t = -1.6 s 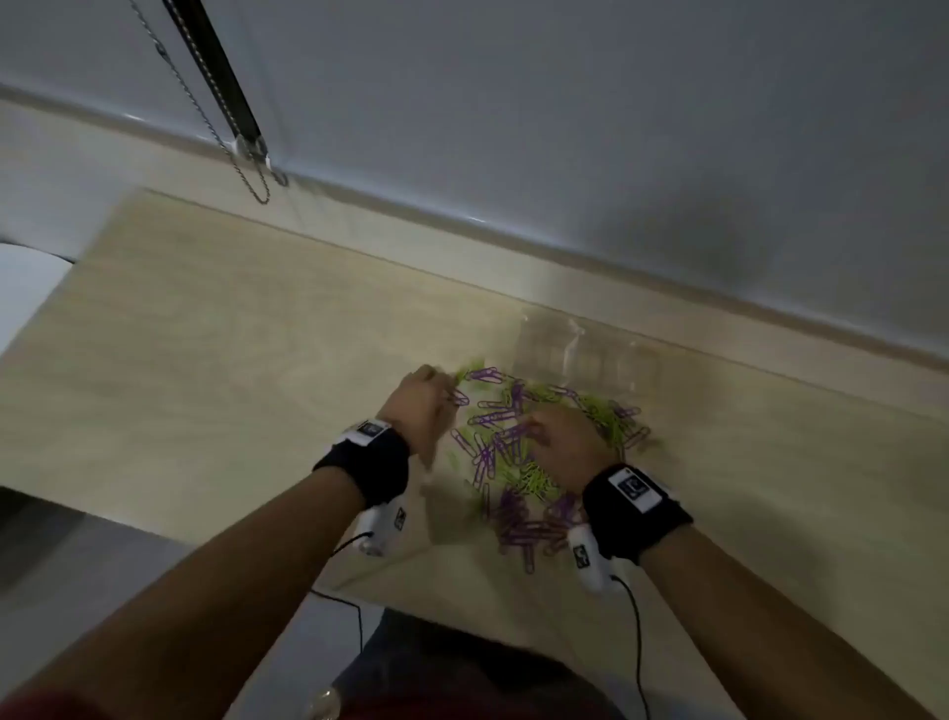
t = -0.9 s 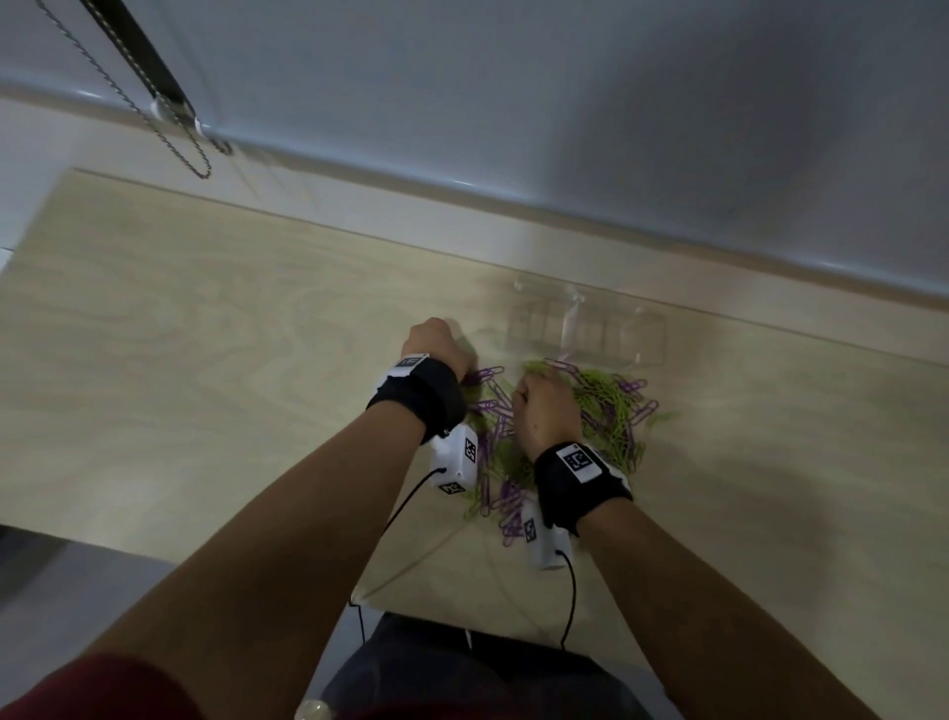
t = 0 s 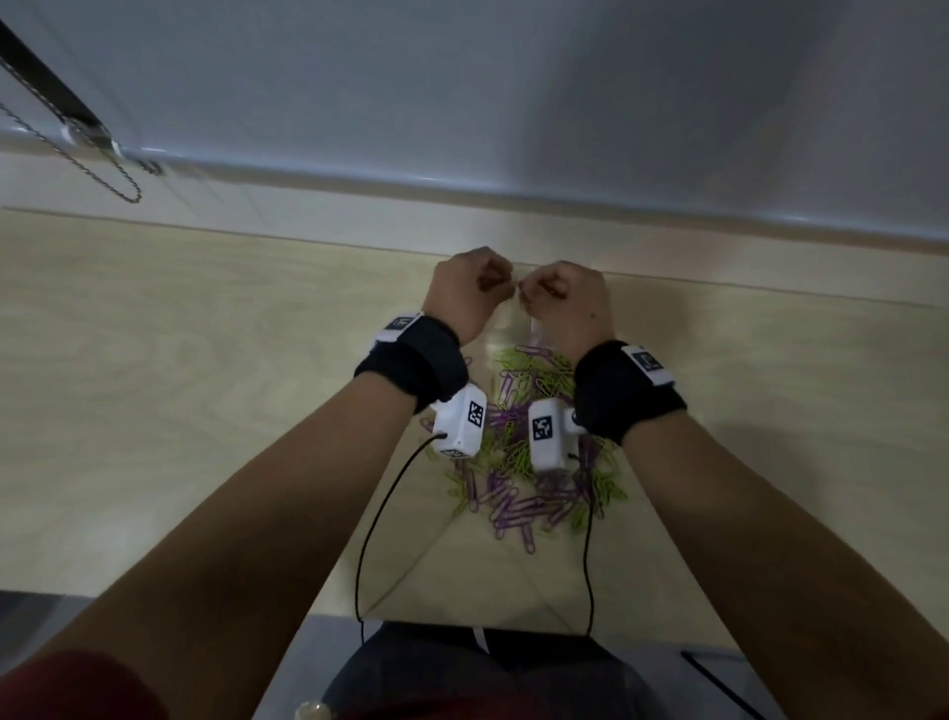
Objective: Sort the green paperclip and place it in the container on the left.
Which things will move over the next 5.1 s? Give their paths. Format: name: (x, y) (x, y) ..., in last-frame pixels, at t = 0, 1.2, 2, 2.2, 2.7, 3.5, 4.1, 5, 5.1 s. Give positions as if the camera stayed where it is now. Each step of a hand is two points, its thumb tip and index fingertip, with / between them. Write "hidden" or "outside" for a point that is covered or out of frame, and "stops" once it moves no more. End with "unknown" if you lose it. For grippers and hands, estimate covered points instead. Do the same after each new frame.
purple paperclip: hidden hidden hidden hidden (464, 361) (421, 341) stops
purple paperclip: hidden hidden hidden hidden hidden (393, 366) (412, 349) stops
left hand: (511, 292)/(508, 280) (434, 371)/(425, 375) (423, 342)/(432, 347) (454, 378)/(445, 370) (423, 343)/(415, 342) (386, 380)/(391, 358) (430, 448)/(423, 442) (394, 418)/(399, 414) (412, 432)/(409, 418)
right hand: (527, 290)/(521, 290) (527, 367)/(530, 364) (514, 349)/(505, 349) (482, 387)/(487, 387) (483, 365)/(482, 370) (474, 388)/(462, 376) (471, 414)/(474, 412) (497, 416)/(498, 417) (494, 409)/(496, 412)

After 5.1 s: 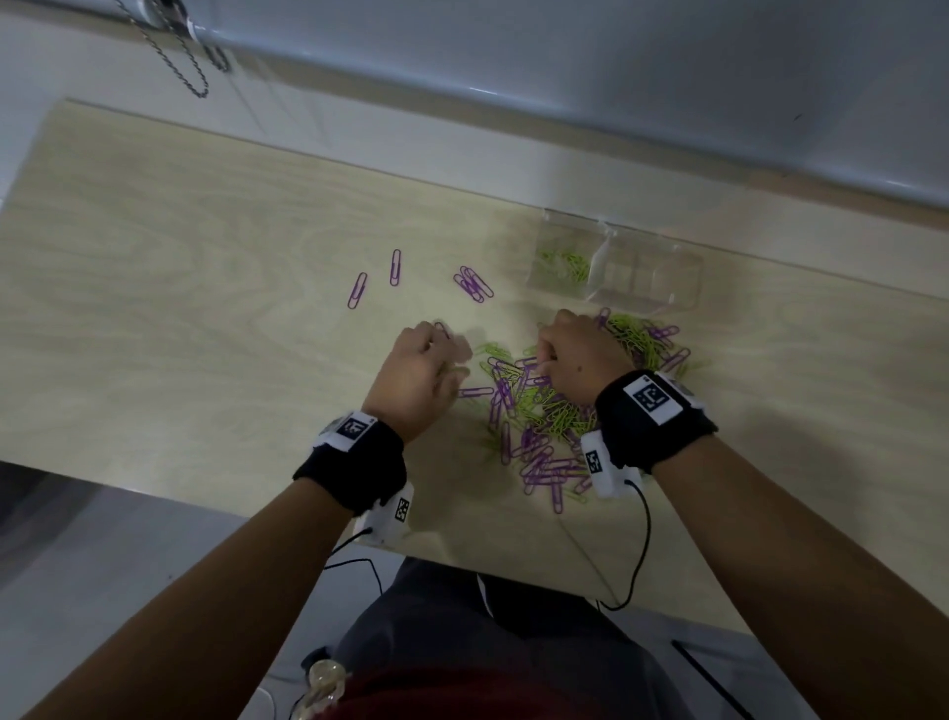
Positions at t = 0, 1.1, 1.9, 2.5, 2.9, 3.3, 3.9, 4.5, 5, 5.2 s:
left hand: (457, 374)/(455, 360) (489, 388)/(501, 382) (486, 366)/(486, 372) (481, 364)/(480, 360) (486, 363)/(484, 355) (439, 319)/(442, 325) (493, 407)/(482, 408) (420, 325)/(413, 320) (442, 384)/(438, 366) (441, 389)/(437, 382)
right hand: (543, 364)/(545, 366) (533, 359)/(522, 355) (517, 313)/(505, 304) (536, 371)/(537, 372) (508, 388)/(517, 388) (518, 399)/(524, 406) (510, 364)/(507, 362) (515, 373)/(514, 375) (443, 349)/(432, 347) (444, 342)/(445, 345)

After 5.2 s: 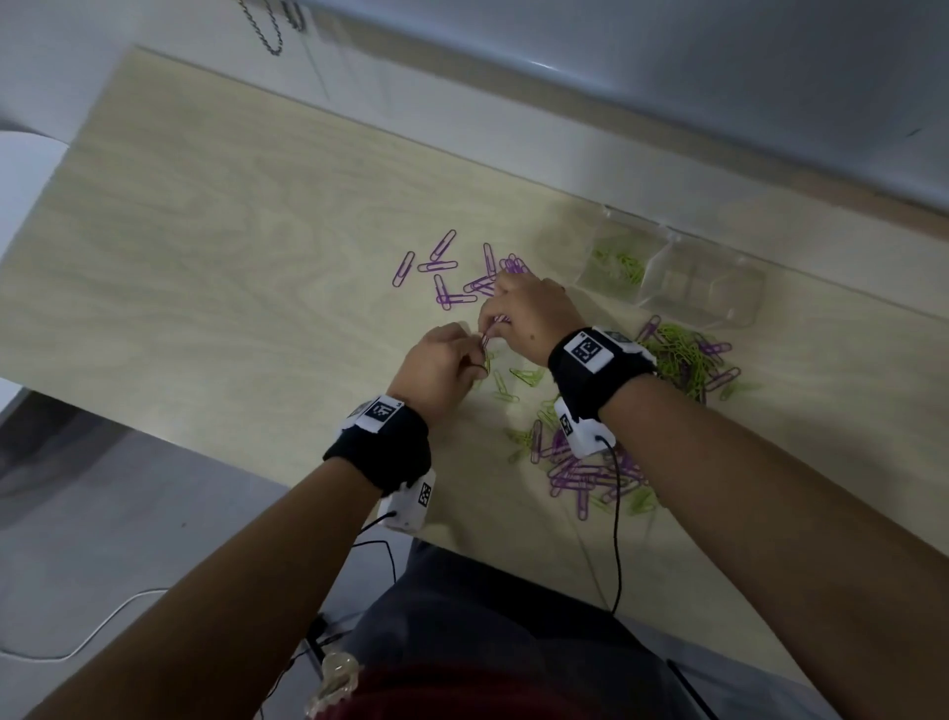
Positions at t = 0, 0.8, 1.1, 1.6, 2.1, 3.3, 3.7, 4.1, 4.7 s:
left hand: (478, 379)/(475, 371) (518, 411)/(512, 351) (510, 400)/(517, 375) (519, 373)/(531, 356) (631, 252)/(635, 242) (521, 321)/(520, 307) (565, 361)/(558, 349) (572, 364)/(570, 365) (499, 327)/(507, 306)
right hand: (486, 331)/(487, 334) (527, 399)/(523, 353) (546, 389)/(541, 382) (636, 264)/(640, 264) (642, 365)/(612, 353) (560, 287)/(561, 293) (604, 360)/(611, 357) (618, 359)/(624, 362) (614, 358)/(618, 352)

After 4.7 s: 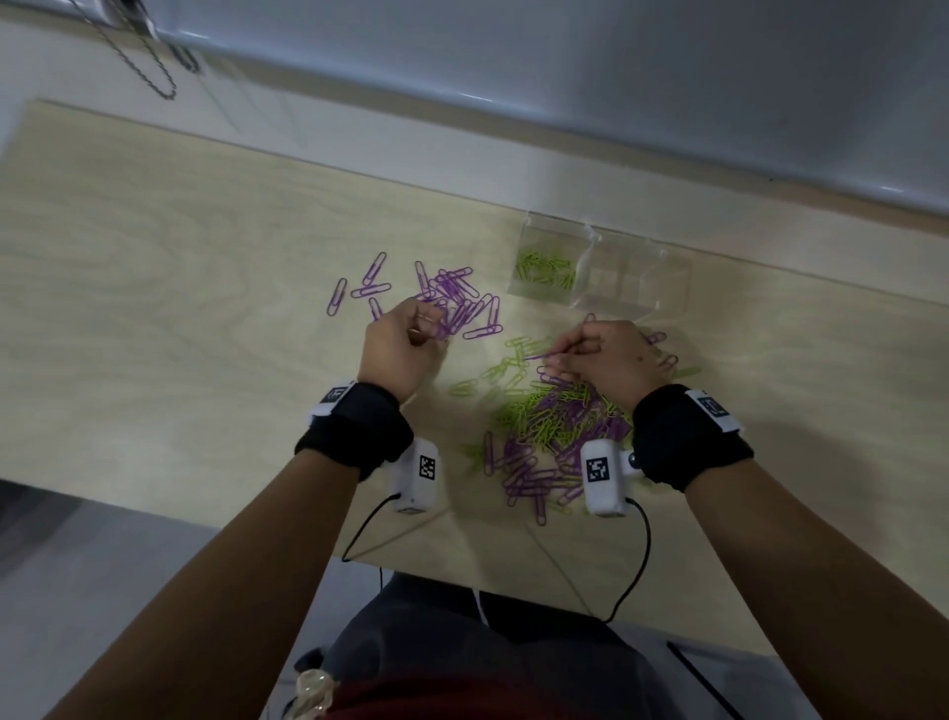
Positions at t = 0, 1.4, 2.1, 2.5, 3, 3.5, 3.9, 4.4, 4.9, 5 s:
bunch of green paperclips: hidden hidden hidden hidden (501, 415) (516, 403) (502, 364) (548, 232) (544, 270) (544, 270)
bunch of green paperclips: hidden hidden hidden hidden (527, 405) (538, 406) (570, 344) (566, 267) (559, 273) (559, 273)
left hand: (437, 344)/(441, 324) (482, 474)/(490, 458) (489, 418)/(483, 423) (446, 348)/(446, 346) (474, 472)/(483, 391) (510, 413)/(508, 407) (503, 375)/(493, 373) (562, 242)/(546, 246) (510, 436)/(510, 425) (509, 460)/(505, 434)
right hand: (552, 362)/(555, 356) (558, 413)/(557, 403) (515, 331)/(518, 331) (558, 339)/(530, 330) (537, 422)/(511, 390) (540, 400)/(535, 397) (574, 339)/(577, 328) (575, 262)/(568, 248) (570, 404)/(566, 411) (542, 445)/(547, 436)

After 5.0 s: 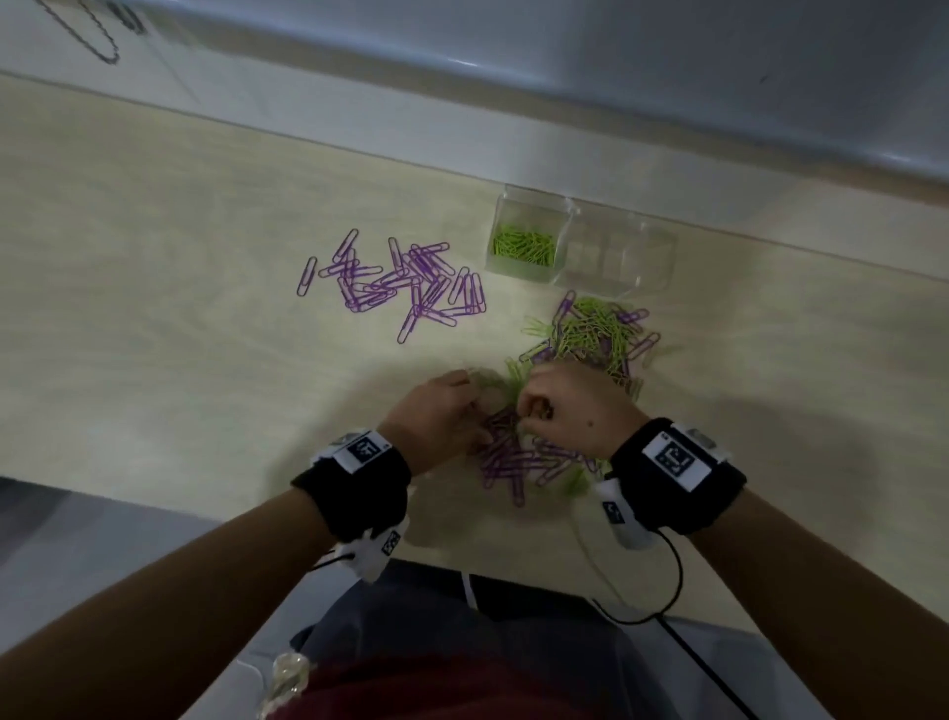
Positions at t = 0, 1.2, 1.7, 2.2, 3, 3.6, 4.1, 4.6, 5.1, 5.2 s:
left hand: (484, 441)/(481, 415) (422, 288)/(423, 286) (432, 361)/(432, 356) (504, 465)/(493, 429) (392, 307)/(384, 298) (485, 413)/(476, 402) (459, 350)/(459, 350) (504, 412)/(505, 409) (475, 404)/(481, 404) (491, 413)/(491, 413)
right hand: (516, 426)/(522, 417) (469, 296)/(466, 306) (520, 426)/(510, 423) (537, 464)/(528, 439) (492, 326)/(494, 334) (504, 477)/(513, 454) (527, 459)/(528, 448) (536, 452)/(540, 450) (504, 322)/(520, 321) (482, 300)/(495, 299)

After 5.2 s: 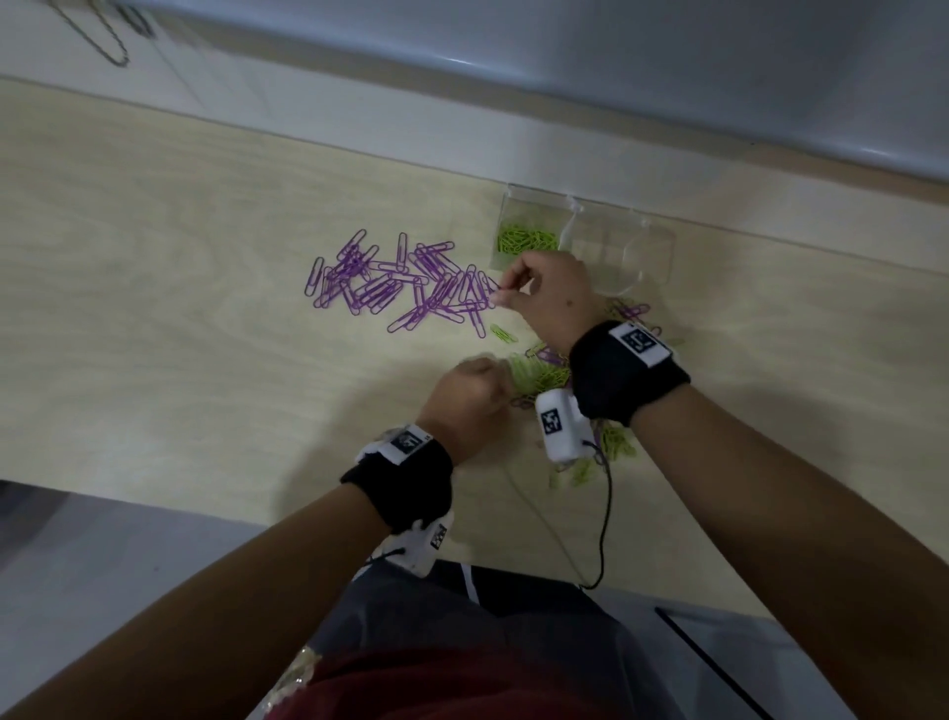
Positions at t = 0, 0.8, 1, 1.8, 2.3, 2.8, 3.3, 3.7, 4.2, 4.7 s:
left hand: (501, 407)/(500, 408) (430, 331)/(422, 334) (452, 339)/(445, 333) (567, 380)/(559, 377) (516, 342)/(524, 350) (430, 323)/(439, 326) (411, 303)/(426, 308) (428, 318)/(429, 306) (525, 330)/(529, 316) (569, 319)/(562, 316)
right hand: (492, 297)/(504, 295) (528, 381)/(504, 375) (595, 378)/(564, 363) (599, 406)/(607, 408) (607, 354)/(611, 357) (470, 300)/(453, 293) (499, 320)/(491, 320) (514, 366)/(502, 356) (571, 366)/(560, 362) (613, 362)/(602, 338)

